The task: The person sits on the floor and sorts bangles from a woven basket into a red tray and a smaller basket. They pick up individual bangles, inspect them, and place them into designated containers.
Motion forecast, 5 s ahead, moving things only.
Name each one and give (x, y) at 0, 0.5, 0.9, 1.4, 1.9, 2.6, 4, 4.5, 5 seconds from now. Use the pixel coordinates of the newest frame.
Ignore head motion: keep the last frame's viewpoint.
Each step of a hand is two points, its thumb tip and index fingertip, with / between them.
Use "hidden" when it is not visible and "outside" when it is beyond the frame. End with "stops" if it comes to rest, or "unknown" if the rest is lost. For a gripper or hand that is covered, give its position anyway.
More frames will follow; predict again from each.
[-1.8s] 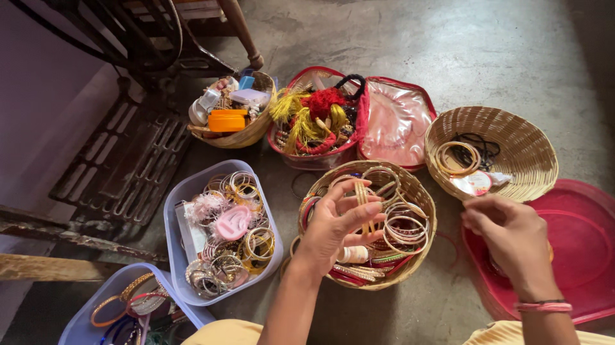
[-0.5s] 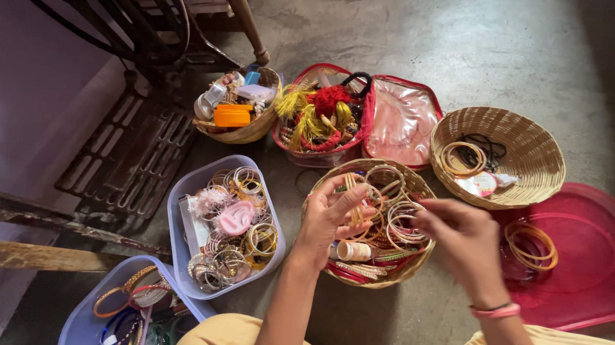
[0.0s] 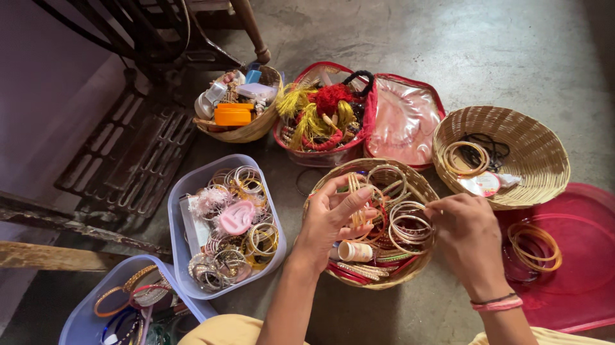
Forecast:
stack of thin gold bangles: (357, 202) (402, 218) (399, 222) (394, 221) (383, 216) (414, 223) (401, 231) (518, 225) (529, 241)
left hand: (365, 193)/(364, 182) (419, 252)/(404, 189) (423, 255)/(413, 185) (404, 222)/(401, 197) (355, 188)/(389, 212) (430, 267)/(410, 186) (383, 208)/(408, 221) (371, 197)/(392, 203) (372, 209)/(379, 204)
right hand: (431, 213)/(430, 204) (440, 213)/(431, 212) (424, 231)/(411, 229) (438, 224)/(417, 216) (401, 246)/(399, 226) (439, 231)/(430, 226) (402, 264)/(399, 189) (494, 242)/(504, 199) (513, 246)/(536, 215)

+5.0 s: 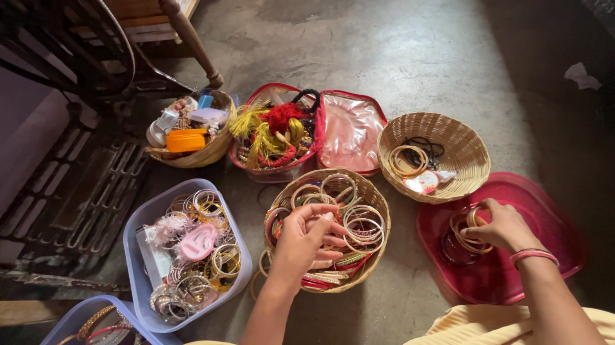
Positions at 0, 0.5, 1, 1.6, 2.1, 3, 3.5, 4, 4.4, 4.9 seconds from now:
stack of thin gold bangles: (477, 228) (483, 230) (492, 226) stops
stack of orange bangles: hidden (322, 223) (322, 223) (322, 223) (332, 215) (335, 213) (291, 208) (308, 204) (340, 206) (364, 219)
left hand: (328, 215)/(336, 210) (310, 212)/(315, 207) (299, 230)/(280, 209) (313, 230)/(296, 203) (307, 221)/(309, 206) (332, 215)/(340, 216) (270, 191)/(296, 193) (305, 204)/(310, 196) (340, 216)/(345, 211) (375, 235)/(376, 227)
right hand: (464, 234)/(480, 204) (481, 225)/(502, 213) (359, 225)/(359, 216) (332, 220)/(333, 214) (369, 204)/(368, 193) (347, 202)/(345, 189) (325, 229)/(324, 216) (332, 221)/(330, 215) (347, 237)/(357, 212) (360, 259)/(355, 198)

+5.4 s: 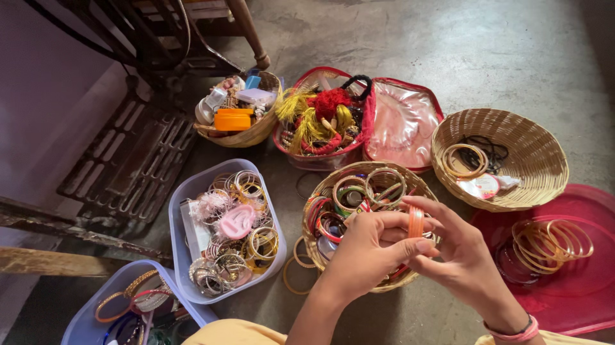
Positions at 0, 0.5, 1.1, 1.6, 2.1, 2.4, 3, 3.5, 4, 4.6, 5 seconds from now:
stack of orange bangles: (415, 225) (420, 230) (430, 230) (434, 223) (413, 212) (415, 218) (427, 218) (471, 208) (551, 226) (529, 229) (548, 232)
left hand: (427, 246)/(434, 232) (412, 247)/(423, 240) (418, 243)/(430, 237) (425, 256)/(433, 240) (412, 226)/(417, 222) (407, 216)/(423, 217) (400, 215)/(417, 209) (399, 221)/(407, 211) (395, 216)/(405, 209) (389, 220)/(398, 214) (353, 207)/(359, 197)
right hand: (408, 258)/(408, 201) (408, 264)/(412, 206) (415, 262)/(419, 196) (458, 209)/(421, 212) (410, 247)/(416, 185) (411, 242)/(410, 198) (453, 201)/(412, 209) (498, 197)/(460, 192) (536, 227)/(559, 210) (520, 237)/(544, 213) (471, 217)/(471, 207)

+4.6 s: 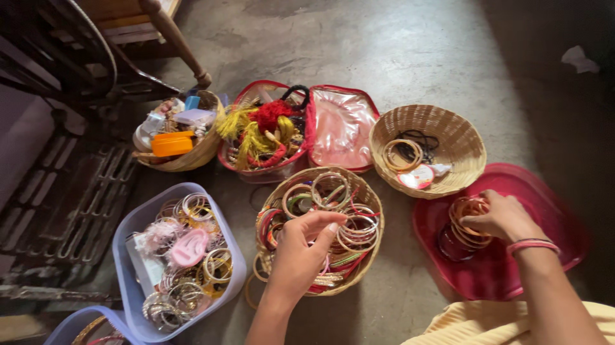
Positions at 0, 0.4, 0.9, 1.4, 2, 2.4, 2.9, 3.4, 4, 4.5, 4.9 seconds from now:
small set of beige-gold bangles: (357, 227) (357, 227) (354, 225) (356, 207) (343, 203) (350, 211) (369, 202) (366, 206) (350, 208) (343, 213) (341, 225)
left hand: (336, 226)/(345, 219) (301, 218)/(306, 208) (320, 229)/(321, 222) (335, 226)/(322, 213) (344, 218)/(331, 193) (339, 228)/(341, 191) (340, 224)/(337, 231) (330, 221)/(328, 229) (347, 223)/(341, 223) (360, 241)/(335, 195) (360, 248)/(349, 198)
right hand: (465, 222)/(483, 197) (412, 212)/(412, 203) (362, 240)/(360, 227) (367, 216)/(362, 200) (355, 224)/(354, 194) (355, 224)/(355, 189) (377, 207)/(379, 180) (375, 211)/(376, 185) (362, 217)/(362, 192) (360, 220)/(364, 192) (355, 229)/(355, 205)

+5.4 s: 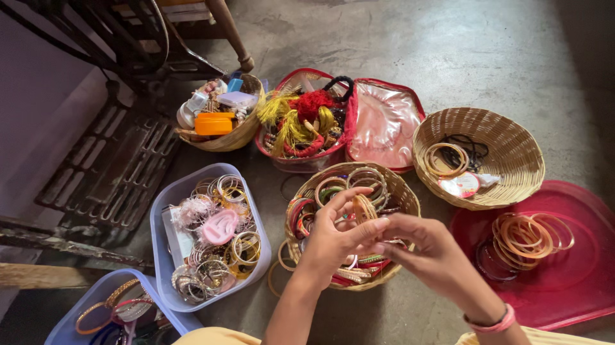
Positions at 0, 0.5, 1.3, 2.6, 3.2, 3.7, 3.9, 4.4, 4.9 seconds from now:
small set of beige-gold bangles: (364, 215) (366, 219) (369, 220) (375, 219) (451, 201) (519, 232) (516, 234) hidden hidden
left hand: (380, 224)/(372, 192) (346, 197)/(363, 197) (353, 203)/(363, 200) (364, 216)/(371, 206) (365, 217)/(365, 204) (353, 219)/(355, 209) (334, 218)/(335, 207) (326, 226)/(316, 209) (324, 221)/(318, 205)
right hand: (380, 248)/(370, 229) (388, 241)/(376, 220) (390, 239)/(380, 229) (400, 228)/(382, 205) (462, 222)/(453, 209) (527, 233)/(529, 221) (518, 227)/(525, 216) (386, 218)/(379, 206) (387, 221)/(382, 212)

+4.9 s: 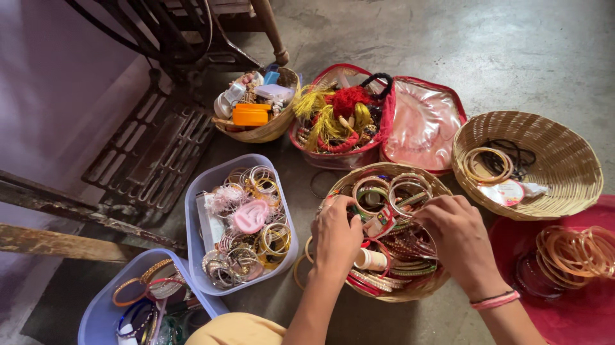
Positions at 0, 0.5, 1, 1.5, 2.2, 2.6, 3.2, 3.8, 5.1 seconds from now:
thin dark metallic bangle: (415, 236) (416, 205) (412, 204) (427, 213) (417, 221) hidden hidden hidden hidden
stack of maroon glitter bangles: (408, 241) (408, 241) (408, 241) (408, 241) (408, 241) (412, 228) (423, 213) (417, 225) (353, 190)
left hand: (356, 217)/(350, 200) (392, 204)/(399, 202) (388, 203)/(393, 195) (377, 200)/(380, 195) (336, 209)/(330, 199) (345, 212)/(337, 199) (415, 251)/(405, 191) (432, 261)/(429, 201) (380, 202)/(365, 171)
right hand: (423, 223)/(418, 213) (440, 211)/(436, 201) (441, 215)/(436, 198) (456, 208)/(447, 200) (430, 232)/(431, 213) (419, 253)/(421, 236) (433, 223)/(419, 209) (414, 237)/(399, 223) (431, 218)/(429, 217)

